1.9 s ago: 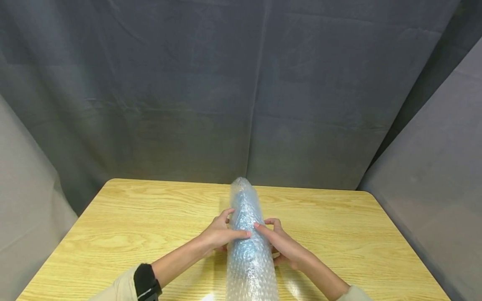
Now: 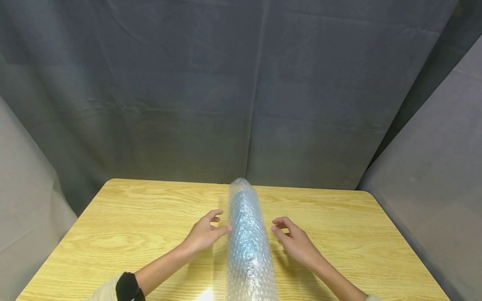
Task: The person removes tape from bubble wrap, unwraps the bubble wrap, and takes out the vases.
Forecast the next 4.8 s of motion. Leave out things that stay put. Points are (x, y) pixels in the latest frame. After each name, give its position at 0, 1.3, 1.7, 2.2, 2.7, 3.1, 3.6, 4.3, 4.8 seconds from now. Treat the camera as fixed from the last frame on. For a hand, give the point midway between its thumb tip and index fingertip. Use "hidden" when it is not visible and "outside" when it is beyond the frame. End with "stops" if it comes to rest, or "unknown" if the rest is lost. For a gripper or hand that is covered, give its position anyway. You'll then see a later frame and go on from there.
left hand: (235, 217) (247, 222) (249, 228) (252, 234) stops
right hand: (278, 222) (270, 225) (269, 226) (268, 228) (268, 232) (265, 241) (259, 256) (262, 257) (259, 264)

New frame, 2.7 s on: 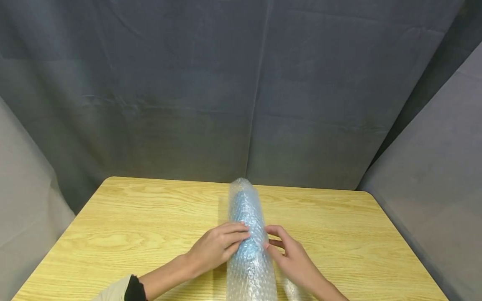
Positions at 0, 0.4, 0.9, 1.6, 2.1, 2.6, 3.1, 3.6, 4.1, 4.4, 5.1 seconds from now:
right hand: (268, 232) (265, 242) (260, 256) (262, 258) (260, 264) (261, 262) (264, 255) (265, 247) (264, 239) (263, 234) (260, 225)

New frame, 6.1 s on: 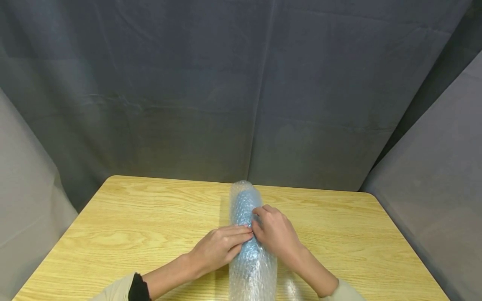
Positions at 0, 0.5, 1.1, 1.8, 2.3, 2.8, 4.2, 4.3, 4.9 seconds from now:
clear bubble wrap sheet: (251, 251) (251, 250) (251, 250) (252, 250) (254, 250) (258, 249) (263, 250) stops
right hand: (261, 215) (259, 212) (257, 209) (260, 207) (266, 208) (277, 211) (291, 224) (291, 224) (297, 228)

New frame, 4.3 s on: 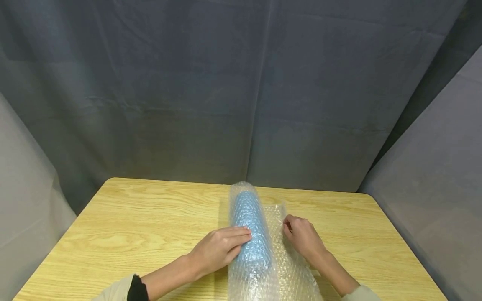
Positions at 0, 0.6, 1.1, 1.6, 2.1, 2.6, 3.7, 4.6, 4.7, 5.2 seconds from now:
right hand: (290, 225) (295, 229) (303, 231) (310, 234) (309, 229) (304, 221) (277, 230) (271, 235) stops

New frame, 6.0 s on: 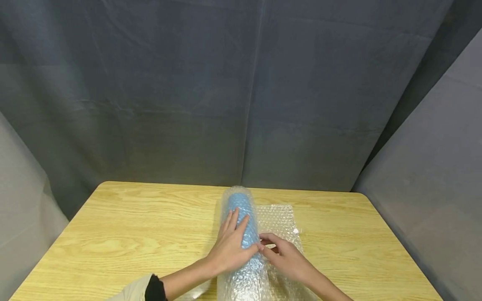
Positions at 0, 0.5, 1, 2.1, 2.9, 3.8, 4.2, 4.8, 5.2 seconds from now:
clear bubble wrap sheet: (258, 253) (258, 253) (257, 253) (255, 253) (254, 253) (249, 253) (250, 254) (247, 252) (244, 253)
light blue vase: (240, 233) (239, 233) (238, 233) (235, 234) (231, 234) (226, 235) (226, 234) (221, 234) (215, 234)
left hand: (261, 226) (257, 227) (252, 225) (249, 221) (242, 221) (233, 218) (238, 217) (228, 217) (218, 215)
right hand: (263, 238) (271, 246) (274, 258) (275, 261) unknown

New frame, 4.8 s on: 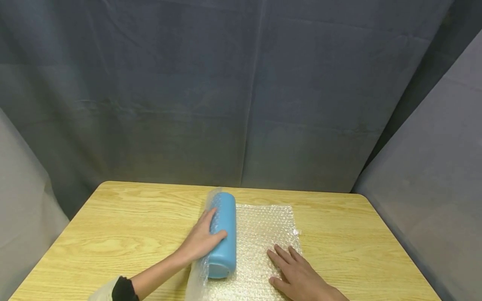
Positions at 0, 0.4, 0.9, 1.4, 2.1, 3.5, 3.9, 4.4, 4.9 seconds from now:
left hand: (228, 217) (218, 215) (219, 215) (221, 215) (219, 214) (210, 213) (209, 213) (203, 212) (195, 211)

